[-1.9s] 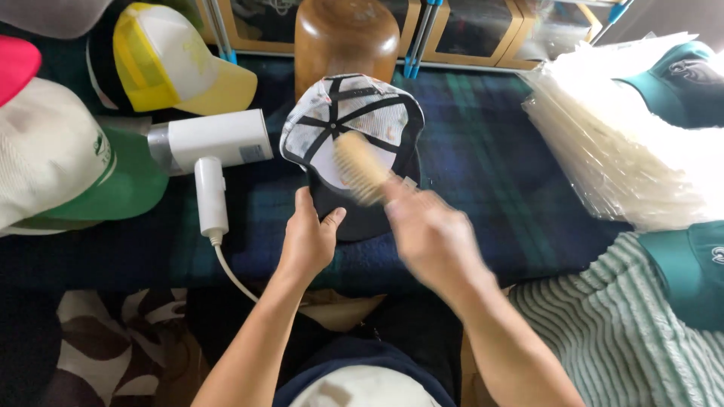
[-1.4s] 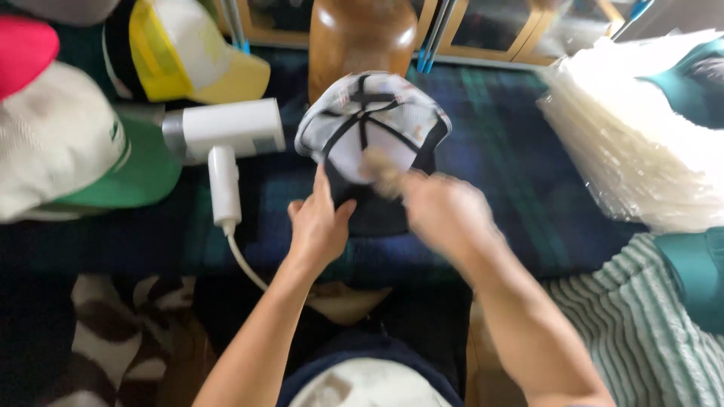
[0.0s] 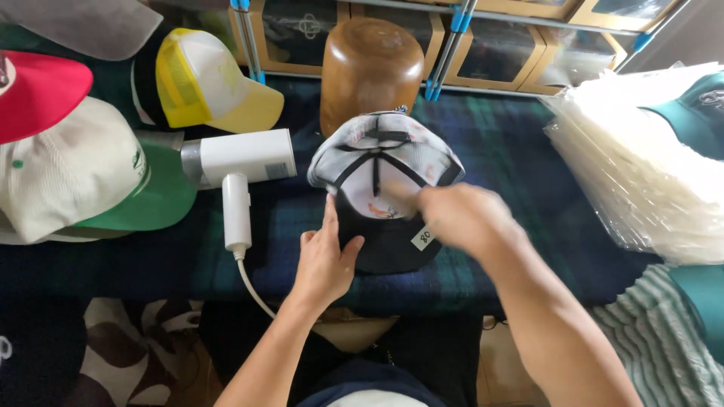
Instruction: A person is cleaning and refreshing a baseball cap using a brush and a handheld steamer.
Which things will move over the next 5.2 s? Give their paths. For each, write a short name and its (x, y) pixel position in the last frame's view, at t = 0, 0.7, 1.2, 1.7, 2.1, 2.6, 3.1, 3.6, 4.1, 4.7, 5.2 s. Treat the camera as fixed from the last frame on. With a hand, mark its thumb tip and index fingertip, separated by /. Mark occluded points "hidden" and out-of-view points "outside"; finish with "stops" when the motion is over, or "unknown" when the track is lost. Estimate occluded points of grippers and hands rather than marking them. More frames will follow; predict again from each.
white patterned cap with black brim: (382, 190) (388, 184) (388, 183) (404, 193) (397, 185) (394, 183) (398, 197) (394, 182) (398, 192) (378, 178) (374, 178)
wooden brush: (402, 197) (415, 192) (373, 203) (436, 171) (403, 182) (393, 200) (448, 176) (385, 202) (439, 169) (431, 189) (402, 182)
left hand: (360, 239)/(330, 196) (361, 237)/(332, 193) (363, 238)/(331, 195) (362, 237)/(337, 193) (361, 237)/(337, 194) (361, 237)/(335, 193) (361, 238)/(336, 195) (363, 236)/(337, 195) (354, 209)/(351, 169) (341, 146)/(336, 121) (332, 195)/(327, 185)
right hand: (435, 213)/(431, 219) (439, 208)/(442, 218) (404, 200)/(398, 210) (448, 194)/(453, 202) (435, 198)/(434, 204) (427, 207)/(415, 207) (459, 197)/(466, 204) (411, 207)/(409, 214) (456, 184)/(453, 180) (446, 213)/(443, 202) (422, 222)/(416, 199)

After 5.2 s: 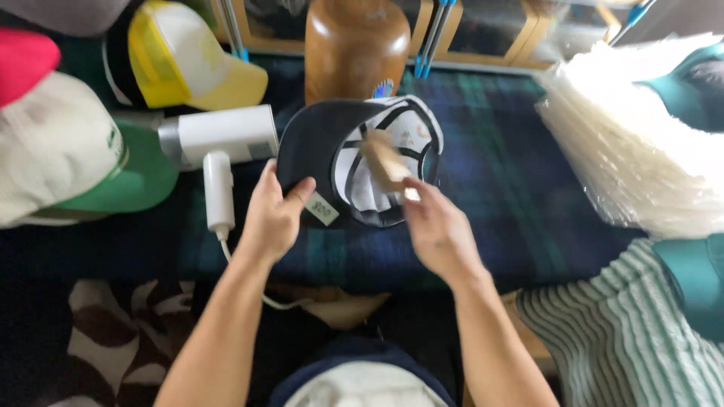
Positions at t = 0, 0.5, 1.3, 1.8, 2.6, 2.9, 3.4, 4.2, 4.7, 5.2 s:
white patterned cap with black brim: (358, 159) (359, 169) (356, 160) (355, 165) (356, 166) (351, 161) (357, 153) (370, 170) (366, 171) (359, 175)
wooden brush: (387, 164) (373, 178) (362, 193) (412, 200) (408, 160) (367, 180) (407, 182) (412, 190) (368, 199) (414, 172)
left hand: (315, 178)/(310, 167) (306, 178)/(294, 175) (313, 196)/(306, 193) (304, 194)/(297, 191) (304, 196)/(297, 194) (304, 196)/(299, 194) (303, 174)/(293, 168) (320, 199)/(309, 195) (316, 203)/(306, 198) (304, 202)/(297, 197)
right hand: (408, 204)/(401, 181) (398, 214)/(395, 205) (387, 223)/(381, 202) (430, 228)/(423, 213) (416, 184)/(415, 176) (392, 203)/(391, 195) (419, 207)/(413, 189) (425, 219)/(419, 207) (408, 227)/(402, 216) (421, 205)/(419, 191)

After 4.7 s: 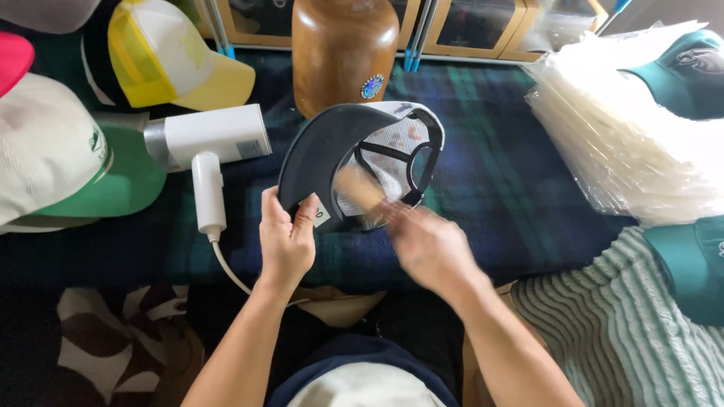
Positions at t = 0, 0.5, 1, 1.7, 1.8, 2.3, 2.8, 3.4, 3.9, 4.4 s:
white patterned cap with black brim: (360, 164) (353, 168) (346, 162) (358, 158) (362, 157) (398, 140) (387, 147) (395, 134) (394, 146) (413, 162)
wooden brush: (363, 192) (408, 164) (376, 174) (413, 162) (412, 179) (396, 175) (390, 167) (369, 193) (384, 196) (390, 228)
left hand: (310, 197)/(300, 193) (298, 197)/(290, 193) (295, 195)/(288, 192) (308, 170)/(299, 147) (320, 143)/(316, 107) (377, 101)/(382, 95) (386, 118)/(371, 102) (389, 107)/(384, 97) (392, 108)/(387, 97) (429, 127)/(429, 111)
right hand: (403, 219)/(398, 209) (416, 197)/(414, 183) (404, 206)/(400, 204) (435, 204)/(431, 180) (443, 217)/(435, 193) (423, 209)/(416, 190) (413, 195)/(403, 177) (393, 214)/(384, 202) (410, 222)/(409, 218) (426, 235)/(418, 225)

